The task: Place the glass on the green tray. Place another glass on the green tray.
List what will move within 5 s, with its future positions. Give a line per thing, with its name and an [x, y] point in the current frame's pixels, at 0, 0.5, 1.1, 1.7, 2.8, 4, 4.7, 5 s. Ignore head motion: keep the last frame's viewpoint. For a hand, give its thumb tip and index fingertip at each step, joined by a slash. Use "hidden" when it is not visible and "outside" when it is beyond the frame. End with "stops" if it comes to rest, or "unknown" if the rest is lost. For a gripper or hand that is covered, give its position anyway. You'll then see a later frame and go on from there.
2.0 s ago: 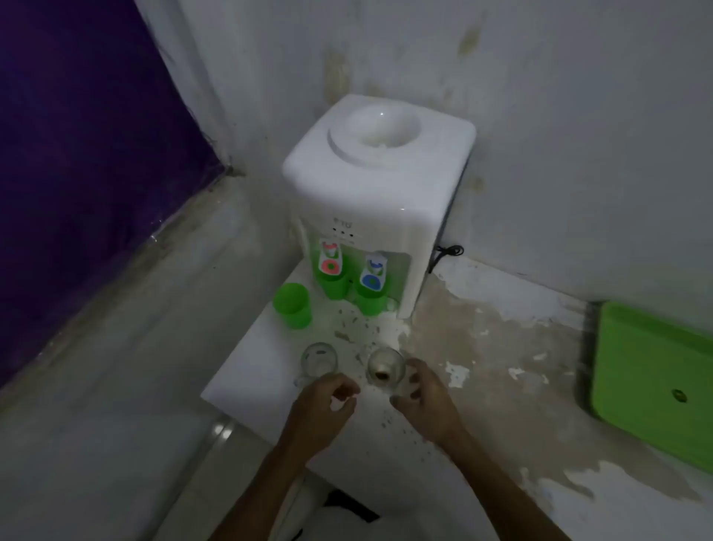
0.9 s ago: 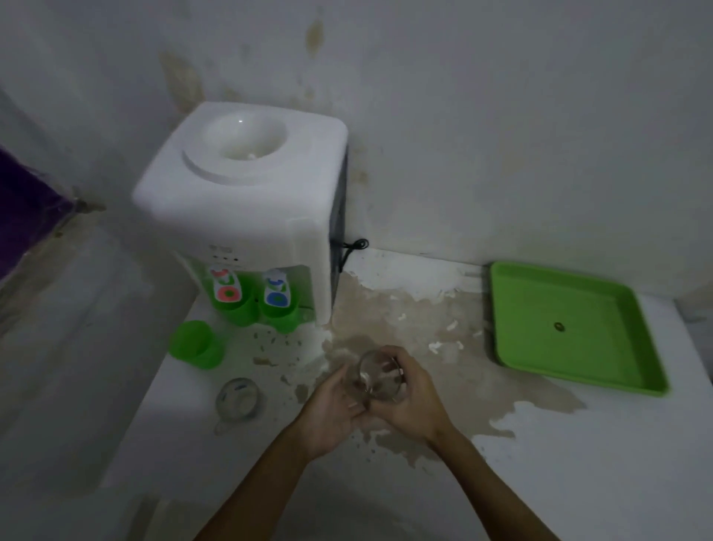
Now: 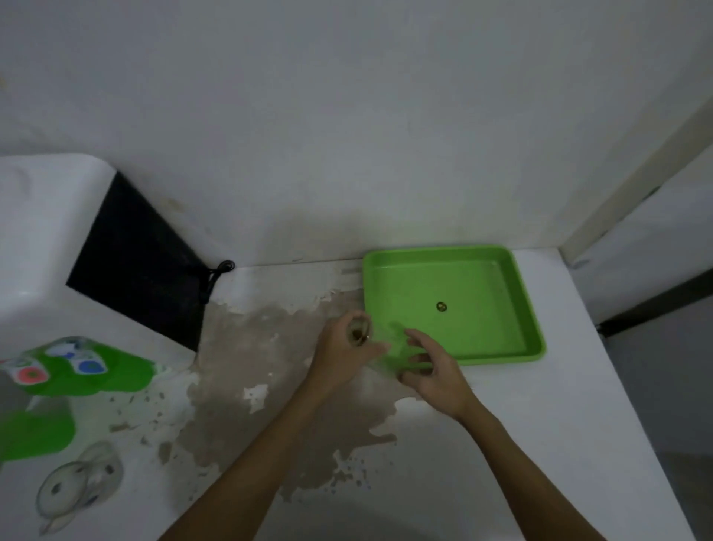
clear glass mug with brown mark: [373, 338] [421, 328] [429, 333] stops
clear glass mug with blue print: [80, 482] [80, 482] [80, 482] [80, 482] [96, 471] [407, 405] [477, 327] [474, 329]
left hand: [388, 347]/[372, 324] [441, 342]/[434, 311] [431, 356]/[429, 317] [245, 440]/[244, 440] [92, 484]/[83, 449] [370, 404]/[376, 395] [407, 355]/[413, 346] [402, 356]/[409, 347]
right hand: [398, 376]/[404, 333] [454, 344]/[458, 319] [462, 340]/[462, 323] [296, 394]/[284, 397] [155, 435]/[140, 439] [408, 392]/[421, 388] [464, 346]/[479, 314] [463, 349]/[474, 316]

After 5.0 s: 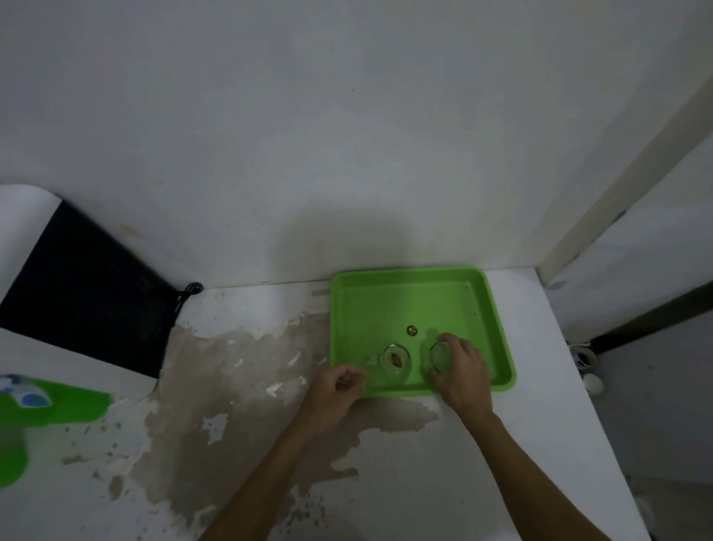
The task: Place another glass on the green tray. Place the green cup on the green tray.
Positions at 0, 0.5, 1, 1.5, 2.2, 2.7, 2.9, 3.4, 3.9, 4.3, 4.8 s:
green plastic cup: [11, 458] [11, 458] [11, 458] [10, 452] [44, 462] [185, 420] [247, 406] [366, 334] [360, 323] stops
left hand: [361, 387]/[366, 379] [305, 419]/[310, 410] [90, 487]/[87, 479] outside outside [136, 462]/[120, 405] [203, 450]/[191, 389] [314, 381]/[313, 354] [312, 366]/[313, 349] [284, 377]/[286, 359] [117, 434]/[112, 421]
right hand: [427, 378]/[440, 344] [392, 384]/[391, 370] [177, 446]/[165, 449] [57, 476]/[39, 481] [64, 476]/[57, 473] [162, 425]/[151, 433] [240, 406]/[238, 407] [351, 339]/[371, 306] [354, 340]/[357, 300] [331, 345]/[340, 311] [180, 407]/[187, 396]

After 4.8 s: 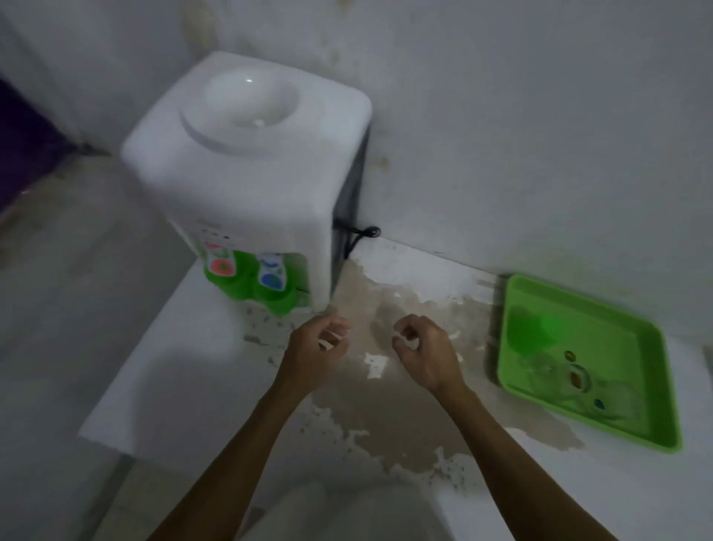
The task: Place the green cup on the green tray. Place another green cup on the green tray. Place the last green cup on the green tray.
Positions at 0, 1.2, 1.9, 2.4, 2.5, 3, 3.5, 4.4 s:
green plastic cup: [277, 296] [325, 339] [486, 366] [637, 360] [631, 354] [577, 349] stops
left hand: [345, 342]/[351, 329] [314, 323]/[301, 336] [439, 376]/[444, 376] [552, 393]/[563, 392] [555, 388]/[566, 387] [544, 365]/[551, 364] [520, 367]/[523, 364] [231, 343]/[234, 333]
right hand: [396, 341]/[397, 332] [338, 325]/[326, 344] [503, 371]/[531, 368] [646, 365]/[695, 354] [640, 359]/[686, 346] [590, 359]/[622, 338] [599, 356]/[619, 341] [311, 328]/[308, 325]

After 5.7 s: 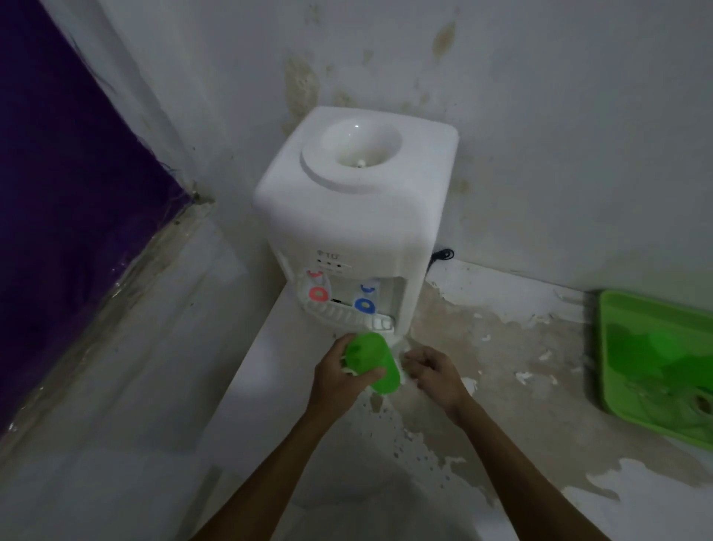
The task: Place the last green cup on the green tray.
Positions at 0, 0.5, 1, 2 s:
green plastic cup: [373, 361] [512, 379] [704, 438] outside
left hand: [383, 374]/[365, 339] [545, 404]/[520, 352] outside/[696, 398] outside
right hand: [402, 364]/[404, 365] [547, 381]/[511, 380] outside outside

